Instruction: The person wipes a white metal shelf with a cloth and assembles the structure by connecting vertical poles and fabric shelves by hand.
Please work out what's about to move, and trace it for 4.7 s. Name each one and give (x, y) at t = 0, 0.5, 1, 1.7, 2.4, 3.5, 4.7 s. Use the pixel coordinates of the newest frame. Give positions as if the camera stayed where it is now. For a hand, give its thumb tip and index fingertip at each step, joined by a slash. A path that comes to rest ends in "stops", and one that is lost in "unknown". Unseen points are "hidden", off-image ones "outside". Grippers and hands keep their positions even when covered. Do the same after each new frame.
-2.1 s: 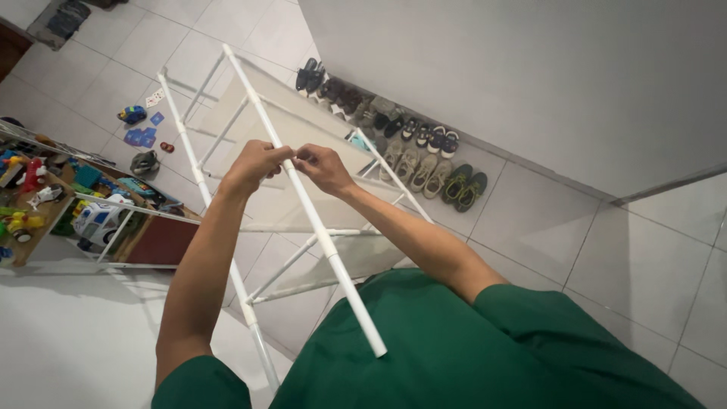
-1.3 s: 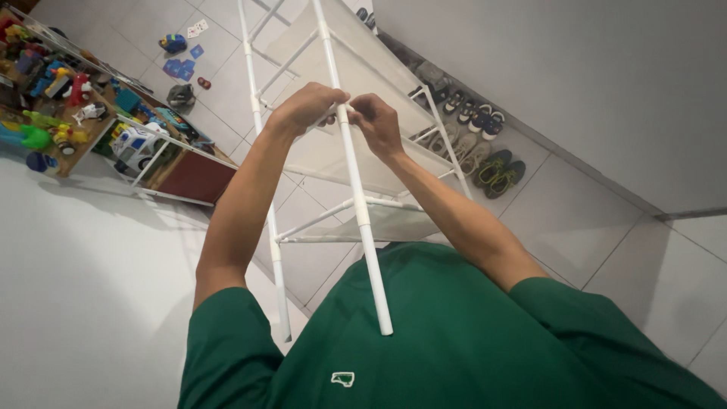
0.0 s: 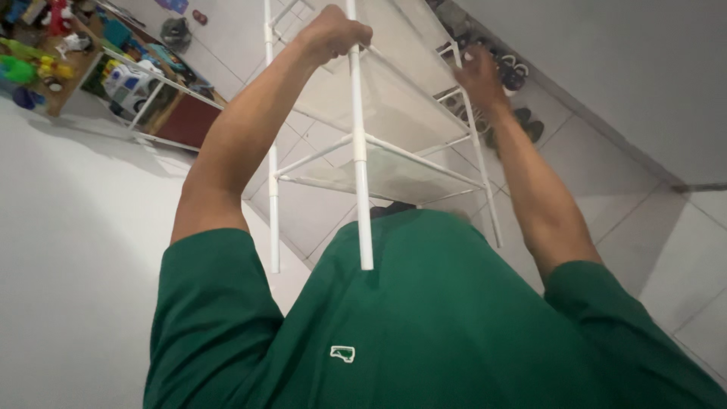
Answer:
white pole rack with fabric shelves: (369, 102) (370, 81) (377, 33) (450, 5) (460, 25) (489, 92) (487, 109)
left hand: (367, 39)/(356, 46) (315, 26)/(304, 31) (264, 21)/(259, 31) (322, 93)/(314, 98) (318, 69)/(315, 65) (356, 155)/(354, 158) (358, 144)/(354, 155)
right hand: (456, 72)/(470, 49) (491, 148)/(481, 157) (539, 74)/(520, 89) outside (662, 5)/(654, 24) (665, 97)/(664, 100) (633, 175)/(637, 166)

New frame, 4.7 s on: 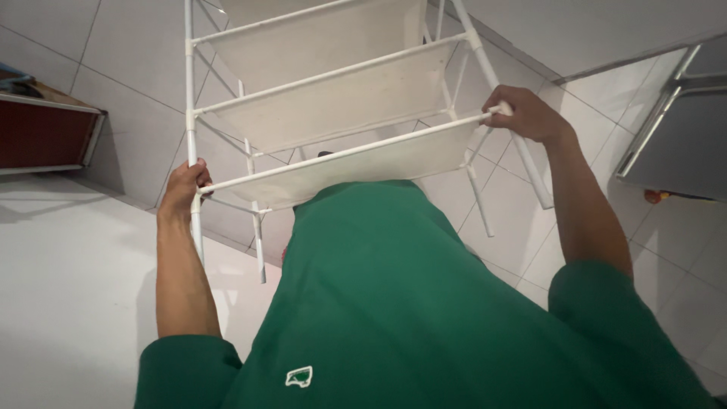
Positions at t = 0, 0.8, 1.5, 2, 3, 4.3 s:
white pole rack with fabric shelves: (329, 85) (332, 79) (325, 79) (325, 76) (322, 80) (330, 55)
left hand: (203, 159)/(202, 173) (202, 158)/(202, 169) (199, 162)/(199, 171) (198, 165)/(199, 175) (155, 114)/(176, 119) (157, 148)/(154, 127)
right hand: (485, 124)/(488, 112) (493, 118)/(493, 115) (496, 107)/(492, 107) (495, 114)/(497, 109) (493, 64)/(491, 64) (495, 107)/(496, 98)

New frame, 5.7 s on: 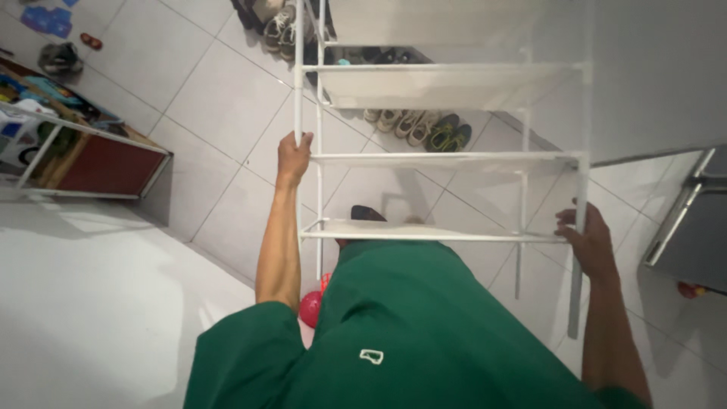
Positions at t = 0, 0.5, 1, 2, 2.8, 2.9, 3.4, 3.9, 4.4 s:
white pole rack with fabric shelves: (432, 108) (422, 98) (412, 90) (411, 109) (425, 120) (429, 124) (449, 134) (458, 131) (477, 125)
left hand: (310, 135)/(310, 144) (288, 125)/(286, 132) (213, 121)/(240, 141) (244, 105)/(243, 129) (239, 136)/(244, 160) (252, 137)/(252, 138) (255, 116)/(274, 121) (281, 57)/(296, 33) (289, 41)/(306, 32)
right hand: (561, 226)/(574, 201) (567, 138)/(557, 139) (575, 107)/(567, 107) (582, 104)/(580, 85) (596, 109)/(621, 105) (598, 120)/(627, 118) (610, 153)/(629, 157) (649, 160)/(657, 166) (672, 176)/(679, 195)

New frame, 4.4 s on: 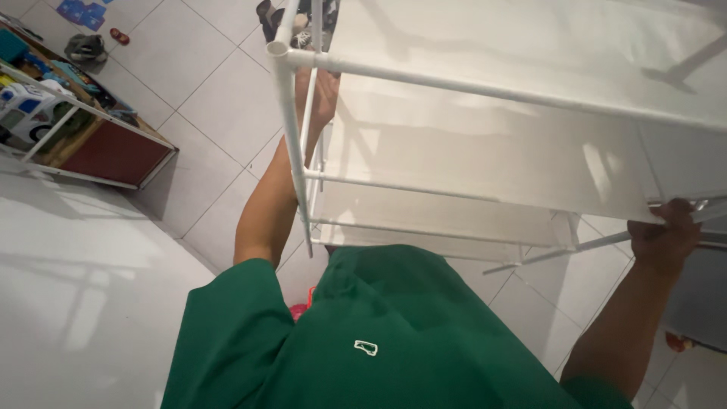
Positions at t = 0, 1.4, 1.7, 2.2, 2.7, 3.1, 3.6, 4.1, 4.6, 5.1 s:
white pole rack with fabric shelves: (477, 148) (479, 143) (462, 157) (456, 158) (444, 188) (427, 217) (431, 215) (435, 212) (452, 212) (464, 216)
left hand: (307, 56)/(324, 50) (299, 35)/(330, 26) (285, 63)/(316, 63) (293, 72)/(305, 82) (313, 100)/(311, 111) (308, 104)/(312, 112) (308, 96)/(313, 104) (322, 92)/(332, 100) (315, 121)/(331, 135) (477, 174)/(477, 157)
right hand: (662, 211)/(668, 230) (677, 156)/(649, 151) (636, 137)/(615, 142) (718, 143)/(666, 98) (682, 181)/(656, 158) (612, 223)/(628, 190) (631, 209)/(640, 193) (617, 205)/(619, 213) (655, 174)/(646, 189) (656, 156)/(645, 172)

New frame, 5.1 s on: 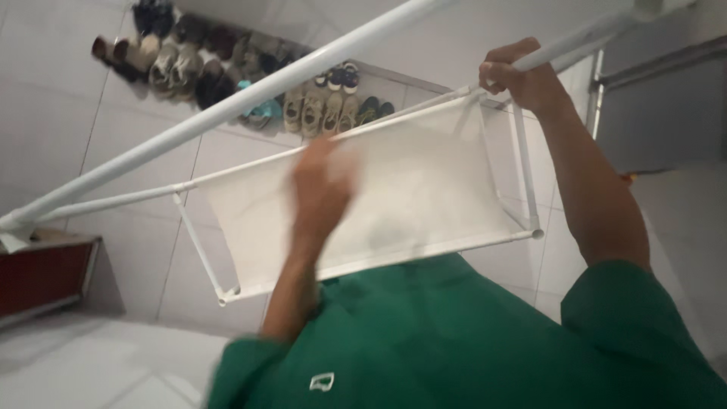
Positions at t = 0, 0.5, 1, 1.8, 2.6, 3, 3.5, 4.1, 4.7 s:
white pole rack with fabric shelves: (363, 199) (368, 209) (377, 211) (355, 203) (289, 169) (234, 174) (189, 230) (216, 230) (214, 228)
left hand: (345, 162)/(337, 145) (470, 87)/(469, 84) (477, 84)/(471, 85) (146, 250)/(162, 235) (123, 264)/(137, 224) (140, 308)/(131, 271) (130, 368)/(120, 342) (92, 360)/(135, 320) (87, 341)/(104, 333)
right hand: (489, 67)/(489, 85) (472, 62)/(481, 79) (472, 66)/(486, 82) (460, 84)/(463, 91) (475, 88)/(468, 78) (378, 86)/(371, 62) (285, 107)/(271, 86) (236, 106)/(234, 105) (207, 90)/(213, 97)

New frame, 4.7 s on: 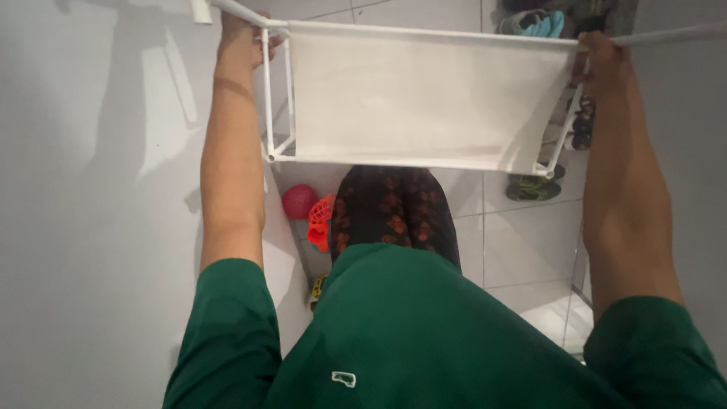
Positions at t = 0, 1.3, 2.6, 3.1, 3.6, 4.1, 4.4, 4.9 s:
white pole rack with fabric shelves: (420, 100) (427, 61) (441, 83) (444, 81) (446, 73) (433, 71) (457, 76) (457, 76)
left hand: (254, 8)/(263, 17) (307, 70)/(281, 52) outside outside outside outside outside outside
right hand: (595, 41)/(582, 46) (537, 113)/(554, 100) outside outside outside (533, 16)/outside (605, 6)/outside outside/(651, 1)

